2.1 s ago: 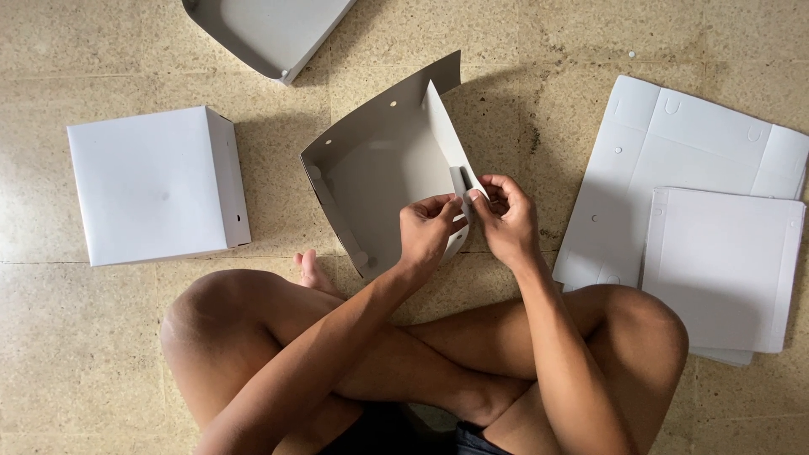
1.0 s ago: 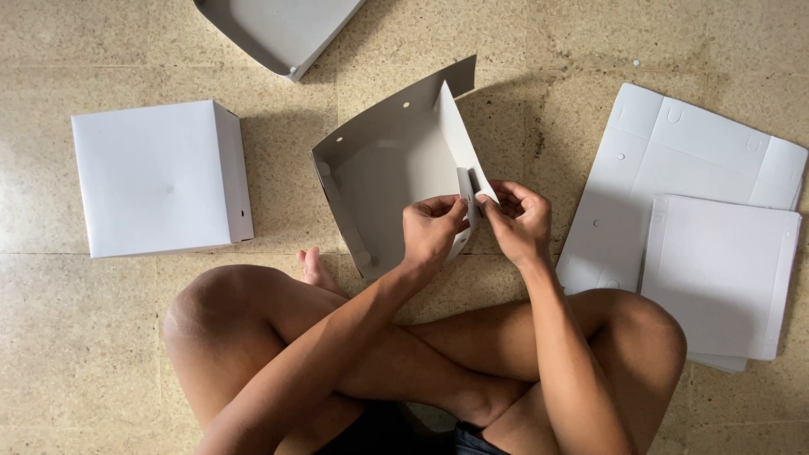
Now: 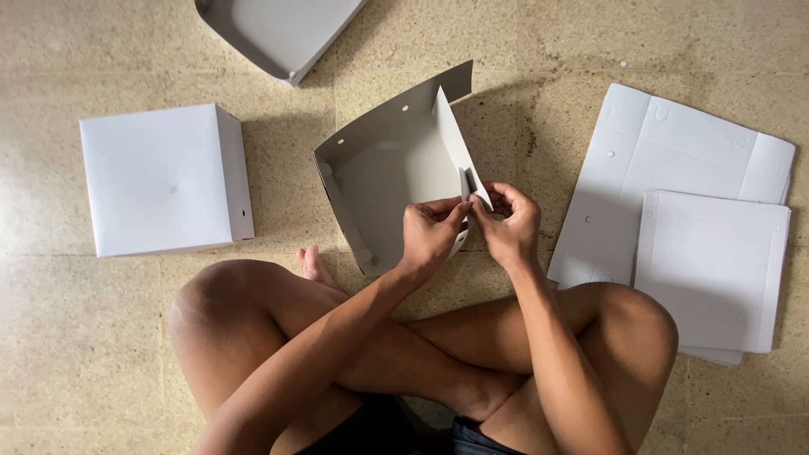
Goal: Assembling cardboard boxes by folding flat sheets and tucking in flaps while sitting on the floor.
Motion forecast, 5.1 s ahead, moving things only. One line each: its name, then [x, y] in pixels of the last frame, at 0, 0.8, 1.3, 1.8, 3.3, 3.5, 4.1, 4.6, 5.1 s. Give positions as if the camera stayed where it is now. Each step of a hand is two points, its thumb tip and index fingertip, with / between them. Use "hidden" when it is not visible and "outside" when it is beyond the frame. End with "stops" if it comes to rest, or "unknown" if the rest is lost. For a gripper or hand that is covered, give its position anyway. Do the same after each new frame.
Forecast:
deep cardboard box base: [396, 178] [399, 196] [386, 192] [392, 191] [399, 170] [397, 177] [384, 178] [393, 171] [382, 181]
left hand: [464, 203]/[466, 202] [462, 228]/[467, 232] [461, 220]/[461, 220] [457, 232]/[464, 225] [451, 209]/[464, 190] [456, 223]/[477, 200] [436, 201]/[444, 180] [450, 218]/[468, 200] [448, 230]/[464, 216]
right hand: [468, 201]/[477, 189] [475, 226]/[482, 225] [468, 235]/[472, 227] [472, 242]/[468, 237] [531, 161]/[523, 158] [525, 161]/[518, 158] [495, 205]/[487, 192] [517, 152]/[512, 150] [464, 182]/[476, 177]

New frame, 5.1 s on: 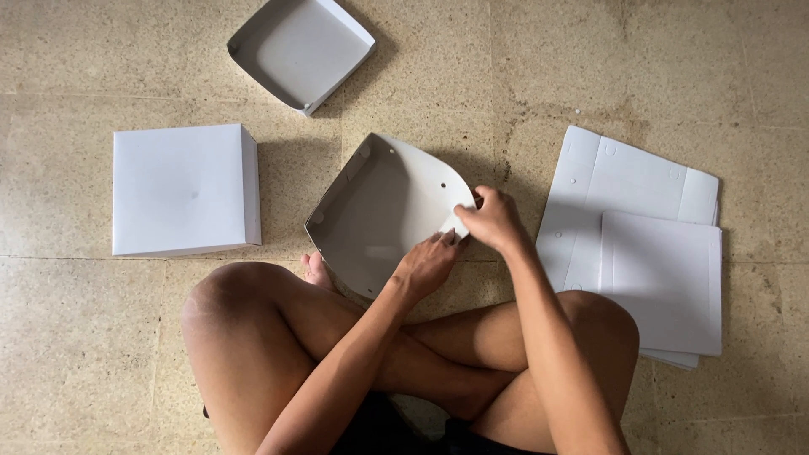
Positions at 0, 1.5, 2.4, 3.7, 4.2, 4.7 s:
deep cardboard box base: [387, 212] [406, 224] [452, 237] [403, 237] [408, 241] [410, 241]
left hand: [442, 257]/[455, 247] [380, 151]/[393, 148] [416, 191]/[448, 171] [450, 184]/[431, 188] [436, 206]/[436, 199] [448, 203]/[441, 202]
right hand: [457, 213]/[466, 211] [458, 220]/[500, 185] [490, 197]/[479, 186] [450, 199]/[442, 203] [473, 204]/[467, 200] [468, 204]/[462, 191]

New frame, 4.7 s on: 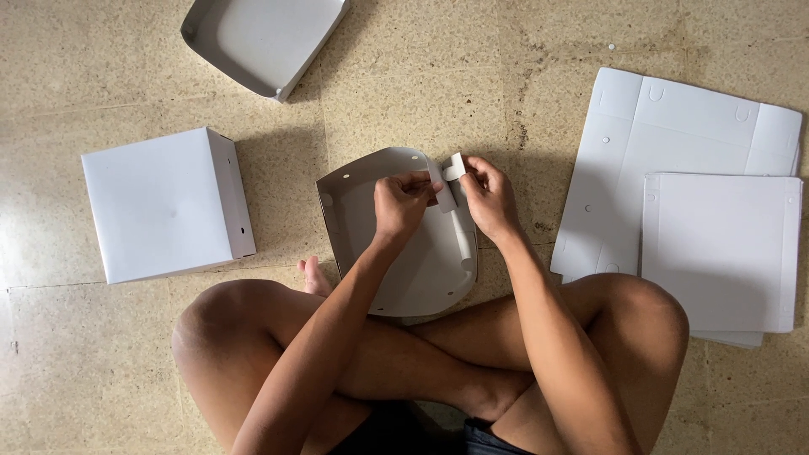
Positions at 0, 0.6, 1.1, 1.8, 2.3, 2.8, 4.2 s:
deep cardboard box base: [401, 233] [401, 233] [403, 231] [401, 229] [398, 230] [398, 228] [451, 253]
left hand: [440, 183]/[433, 181] [439, 184]/[433, 179] [436, 179]/[436, 176] [446, 170]/[445, 170] [444, 179]/[441, 167] [449, 178]/[449, 166] [394, 202]/[424, 195]
right hand: [466, 180]/[457, 164] [447, 182]/[452, 168] [448, 179]/[453, 170] [447, 173]/[451, 171] [449, 179]/[449, 173] [458, 183]/[456, 173] [492, 191]/[467, 188]

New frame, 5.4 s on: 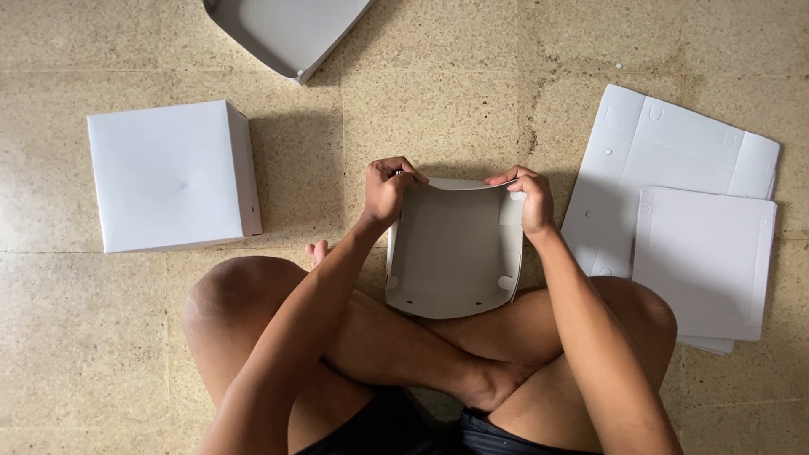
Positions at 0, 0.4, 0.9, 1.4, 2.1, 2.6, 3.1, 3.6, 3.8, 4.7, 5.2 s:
deep cardboard box base: [455, 246] [457, 232] [456, 171] [453, 154] [457, 146] [456, 148] [449, 158] [460, 158] [463, 151] [457, 148] [421, 241]
shallow cardboard box lid: [287, 23] [287, 23] [287, 23] [287, 23] [287, 23] [287, 23] [287, 23] [287, 23] [287, 23] [287, 23] [340, 31]
left hand: [413, 186]/[424, 182] [403, 228]/[382, 225] [401, 285]/[407, 189] [419, 222]/[378, 155] [418, 211]/[394, 173] [427, 213]/[401, 168] [379, 198]/[381, 197] [408, 212]/[373, 153] [409, 204]/[394, 174] [301, 83]/[282, 99] [286, 76]/[275, 55]
right hand: [511, 186]/[491, 181] [500, 265]/[527, 239] [498, 273]/[503, 202] [486, 221]/[495, 207] [493, 219]/[502, 211] [494, 221]/[492, 196] [487, 234]/[494, 216] [486, 234]/[499, 191] [488, 225]/[504, 208] [491, 226]/[500, 224] [458, 243]/[460, 227]

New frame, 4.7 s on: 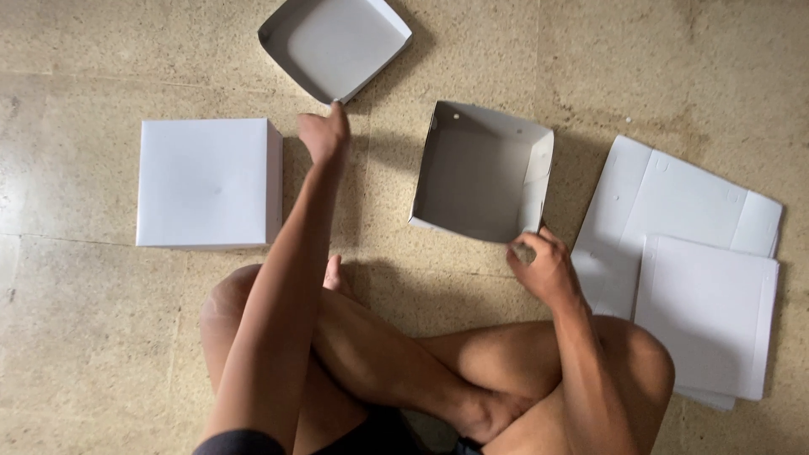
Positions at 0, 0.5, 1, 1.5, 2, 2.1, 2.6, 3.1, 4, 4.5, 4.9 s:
deep cardboard box base: [483, 172] [464, 266] stops
shallow cardboard box lid: [335, 42] [388, 63] [449, 82] [530, 174] [548, 181] [548, 181] [556, 236] [558, 220] [534, 188] [532, 185] [508, 197]
left hand: [343, 104]/[323, 118] [329, 98]/[322, 80] [337, 132]/[334, 101] [422, 231]/[426, 181] [428, 226]/[425, 224] [431, 228]/[428, 228] [443, 259]/[457, 252] [457, 250]/[459, 252] [449, 233]/[446, 243] [447, 230]/[449, 239] [469, 241]/[443, 179]
right hand: [505, 250]/[514, 250] [474, 261]/[477, 246] [555, 217]/[561, 185] [563, 227]/[580, 202] [572, 236]/[570, 216] [558, 229]/[641, 211] [472, 250]/[469, 251] [465, 249]/[469, 261] [462, 241]/[458, 242] [461, 241]/[463, 233] [467, 241]/[467, 236]

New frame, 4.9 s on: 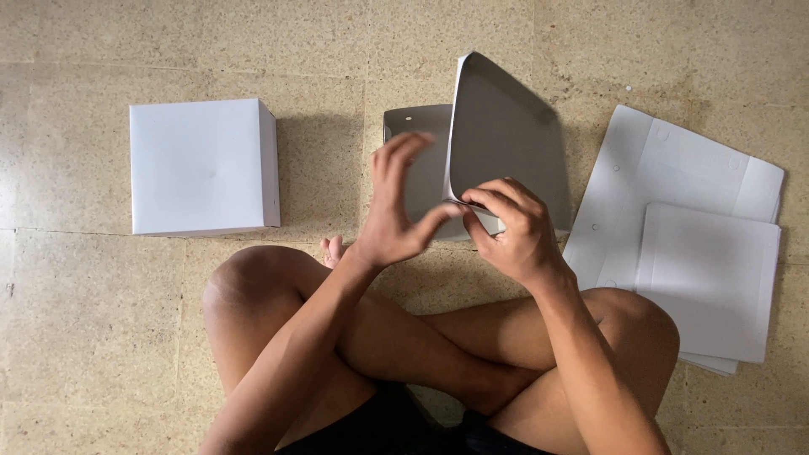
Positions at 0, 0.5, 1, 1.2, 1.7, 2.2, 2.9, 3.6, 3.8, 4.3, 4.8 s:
deep cardboard box base: [430, 171] [430, 171] [430, 171] [430, 171] [430, 171] [430, 171] [512, 214] [494, 203] [486, 202] [469, 200] hidden
shallow cardboard box lid: [506, 145] [453, 127] [459, 129] [465, 141] [462, 155] [467, 161] [481, 150] [481, 140] [477, 136] [471, 134] [465, 169]
left hand: [468, 206]/[439, 142] [397, 149]/[403, 146] [411, 134]/[384, 109] [413, 151]/[395, 125] [412, 135]/[393, 122] [439, 164]/[411, 125] [423, 219]/[427, 150] [411, 193]/[413, 146] [402, 185]/[406, 136] [402, 187]/[400, 130] [417, 165]/[395, 184]
right hand: [466, 207]/[465, 202] [497, 213]/[497, 199] [517, 180]/[550, 152] [493, 203]/[544, 165] [509, 210]/[535, 174] [479, 269]/[518, 179] [490, 224]/[536, 172] [509, 212]/[536, 163] [496, 214]/[522, 166] [496, 216]/[505, 173] [516, 199]/[514, 194]

